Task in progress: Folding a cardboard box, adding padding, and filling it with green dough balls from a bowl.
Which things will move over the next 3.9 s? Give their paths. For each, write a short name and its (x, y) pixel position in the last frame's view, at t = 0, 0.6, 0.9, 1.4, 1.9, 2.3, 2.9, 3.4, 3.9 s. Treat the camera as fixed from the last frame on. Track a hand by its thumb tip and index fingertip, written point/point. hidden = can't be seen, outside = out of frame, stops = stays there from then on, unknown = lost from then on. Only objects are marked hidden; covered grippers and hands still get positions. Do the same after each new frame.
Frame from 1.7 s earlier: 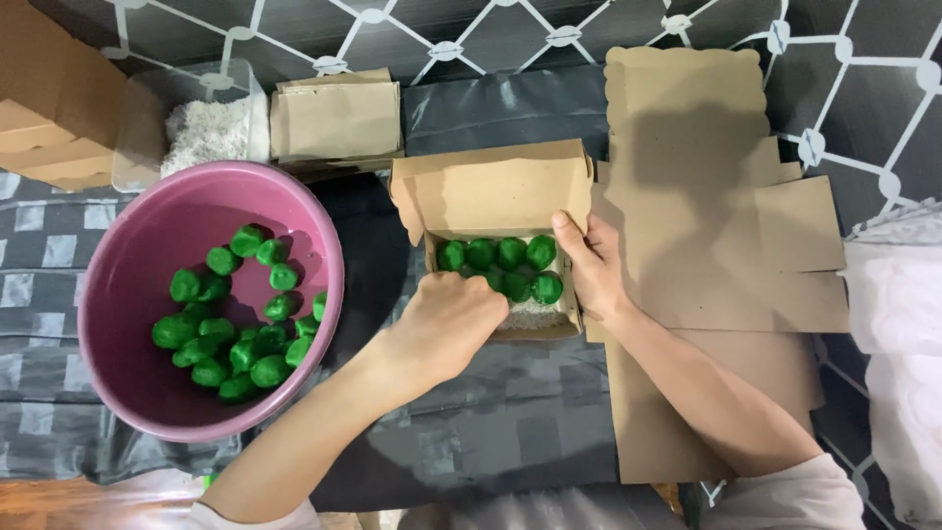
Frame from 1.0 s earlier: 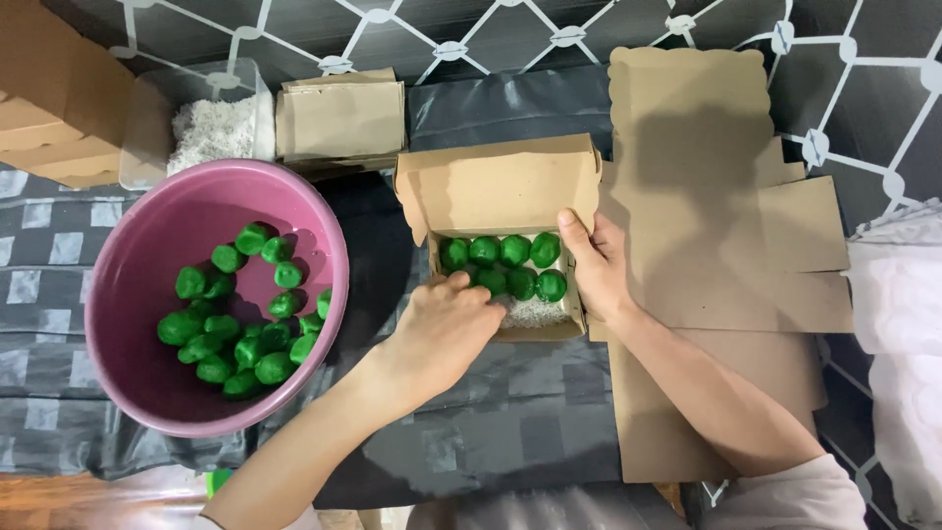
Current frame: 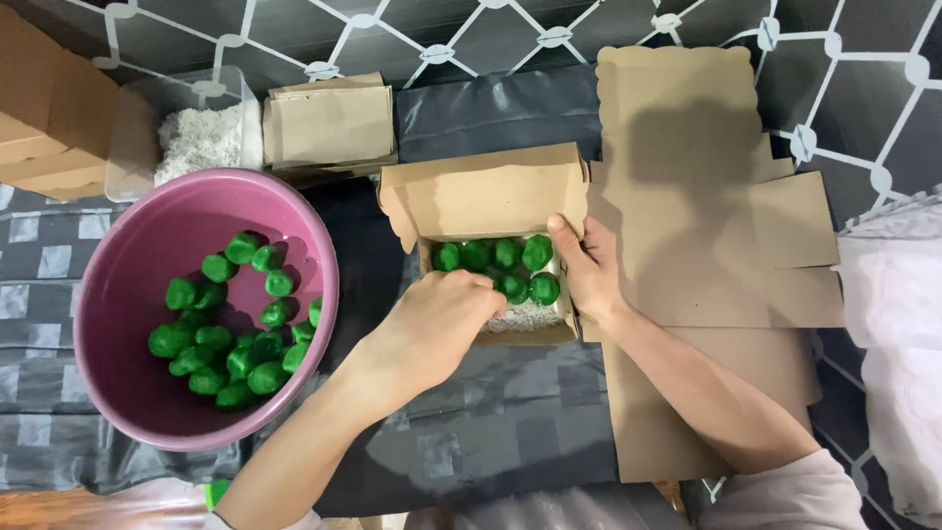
left hand: (464, 317)/(480, 325) (472, 319)/(477, 333) (450, 334)/(458, 333) (471, 322)/(483, 320) (506, 322)/(524, 321) (500, 326)/(517, 324) (513, 318)/(510, 335) (140, 131)/(184, 121) (179, 132)/(188, 129)
right hand: (545, 216)/(544, 237) (558, 221)/(557, 241) (551, 220)/(553, 235) (559, 225)/(563, 196) (552, 230)/(564, 184) (554, 227)/(563, 184) (557, 228)/(558, 177) (552, 226)/(552, 179) (554, 227)/(566, 182)

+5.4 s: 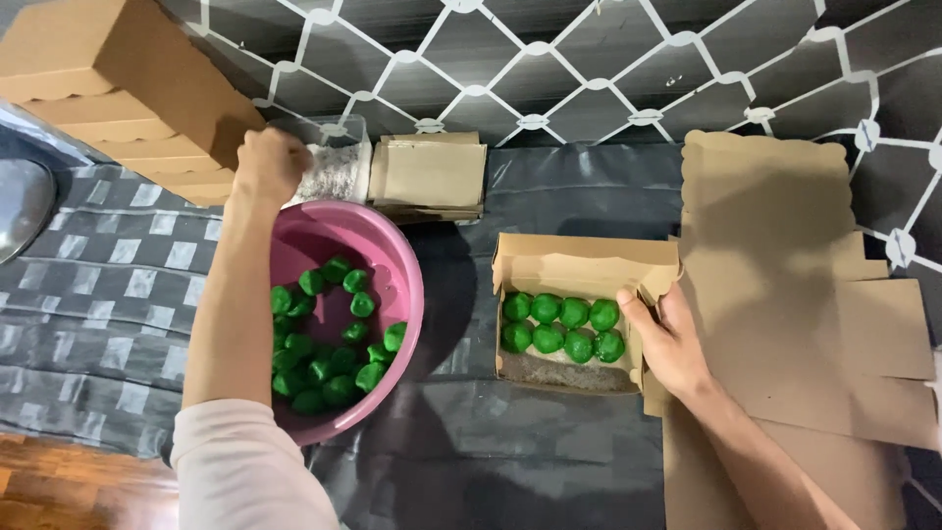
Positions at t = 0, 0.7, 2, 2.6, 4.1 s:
pinch of white shredded padding: hidden (273, 143) (547, 371) hidden hidden
left hand: (299, 159)/(310, 156) (271, 145)/(270, 136) (542, 363)/(551, 369) (510, 372)/(525, 383) (553, 359)/(570, 376)

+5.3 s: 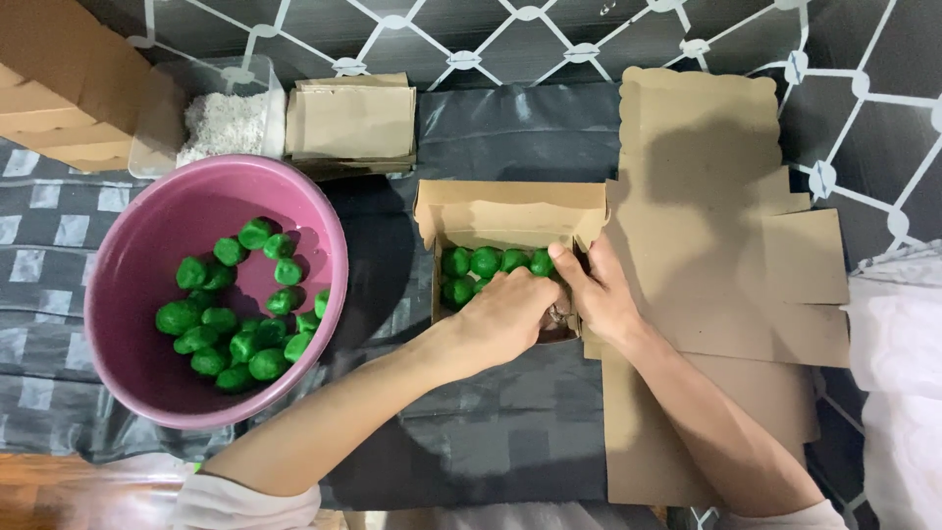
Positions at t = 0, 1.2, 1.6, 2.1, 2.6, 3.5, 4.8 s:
left hand: (542, 315)/(546, 316) (455, 315)/(467, 335) (451, 309)/(464, 334) (460, 312)/(479, 326) (470, 310)/(484, 323) (522, 319)/(521, 327) (244, 145)/(210, 131)
right hand: (553, 236)/(554, 213) (551, 239)/(553, 199) (552, 241)/(553, 198) (553, 241)/(557, 193) (555, 244)/(556, 198) (562, 247)/(560, 209) (577, 245)/(575, 266)

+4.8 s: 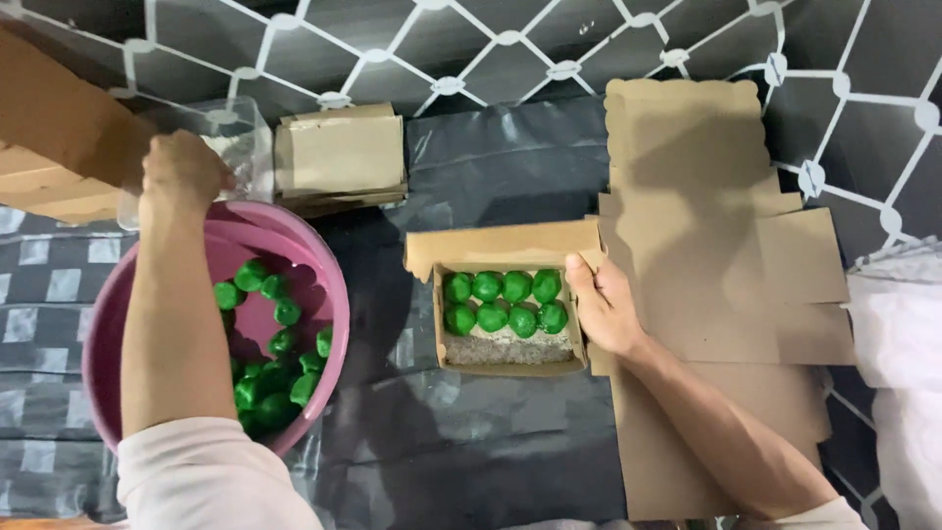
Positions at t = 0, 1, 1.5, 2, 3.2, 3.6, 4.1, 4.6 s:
brown cardboard box with lid: (506, 299) (513, 294) (518, 288) stops
pinch of white shredded padding: hidden (202, 147) (194, 206) (475, 345) hidden hidden hidden hidden
left hand: (233, 184)/(197, 173) (208, 144)/(201, 138) (184, 210)/(185, 189) (476, 328)/(489, 338) (477, 347)/(506, 353) (550, 350)/(551, 360) (486, 335)/(491, 356) (475, 339)/(487, 354)
right hand: (576, 263)/(575, 284) (567, 264)/(554, 237) (567, 263)/(554, 225) (553, 258)/(554, 218) (553, 264)/(557, 219) (562, 265)/(559, 232) (551, 260)/(545, 222) (552, 260)/(549, 218)

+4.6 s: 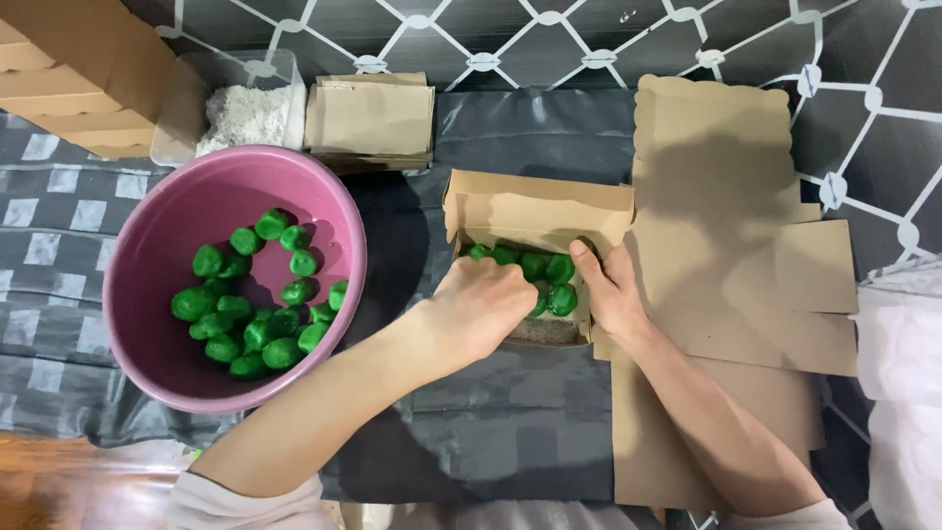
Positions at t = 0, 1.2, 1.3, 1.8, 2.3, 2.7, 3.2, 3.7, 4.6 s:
left hand: (486, 308)/(496, 324) (219, 89)/(218, 89) (191, 104)/(201, 90) (226, 81)/(215, 93) (225, 90)/(240, 86) (214, 108)/(248, 61) (216, 90)/(222, 103) (203, 80)/(218, 92) (208, 76)/(213, 84)
right hand: (571, 239)/(572, 199) (579, 242)/(561, 218) (580, 241)/(564, 211) (582, 252)/(581, 226) (584, 242)/(588, 206) (576, 238)/(595, 267) (576, 240)/(594, 270) (578, 239)/(563, 238) (577, 241)/(591, 270)

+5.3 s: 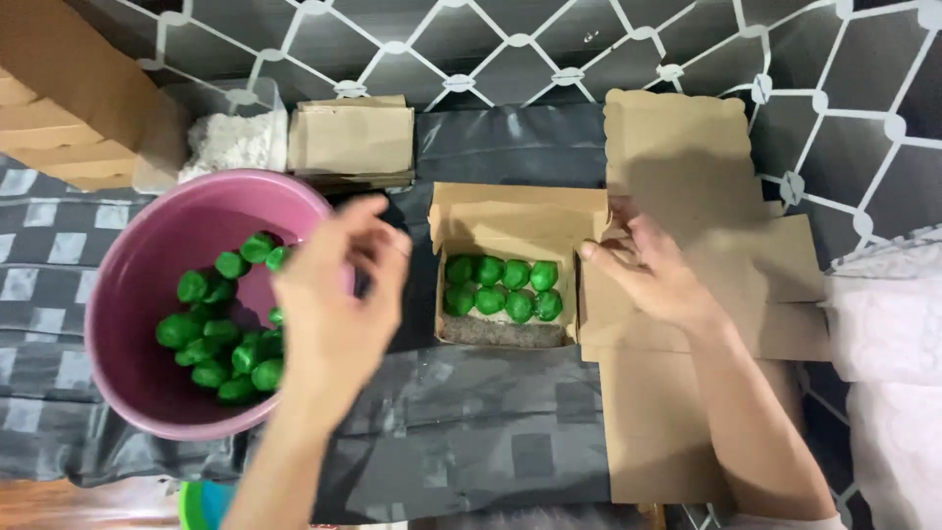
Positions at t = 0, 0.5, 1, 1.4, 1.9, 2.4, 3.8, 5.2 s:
brown cardboard box with lid: (514, 268) (513, 268) (513, 283) (518, 289) (510, 291) stops
left hand: (396, 241)/(386, 205) (451, 257)/(424, 214) (427, 255)/(426, 265) (423, 317)/(447, 235) (456, 336)/(445, 271) (462, 347)/(439, 276) (451, 336)/(453, 291) (496, 349)/(439, 263)
right hand: (585, 245)/(579, 220) (594, 269)/(598, 237) (601, 269)/(602, 246) (607, 279)/(575, 250) (591, 314)/(571, 282) (575, 348)/(566, 298) (576, 336)/(564, 317) (562, 301)/(548, 274)

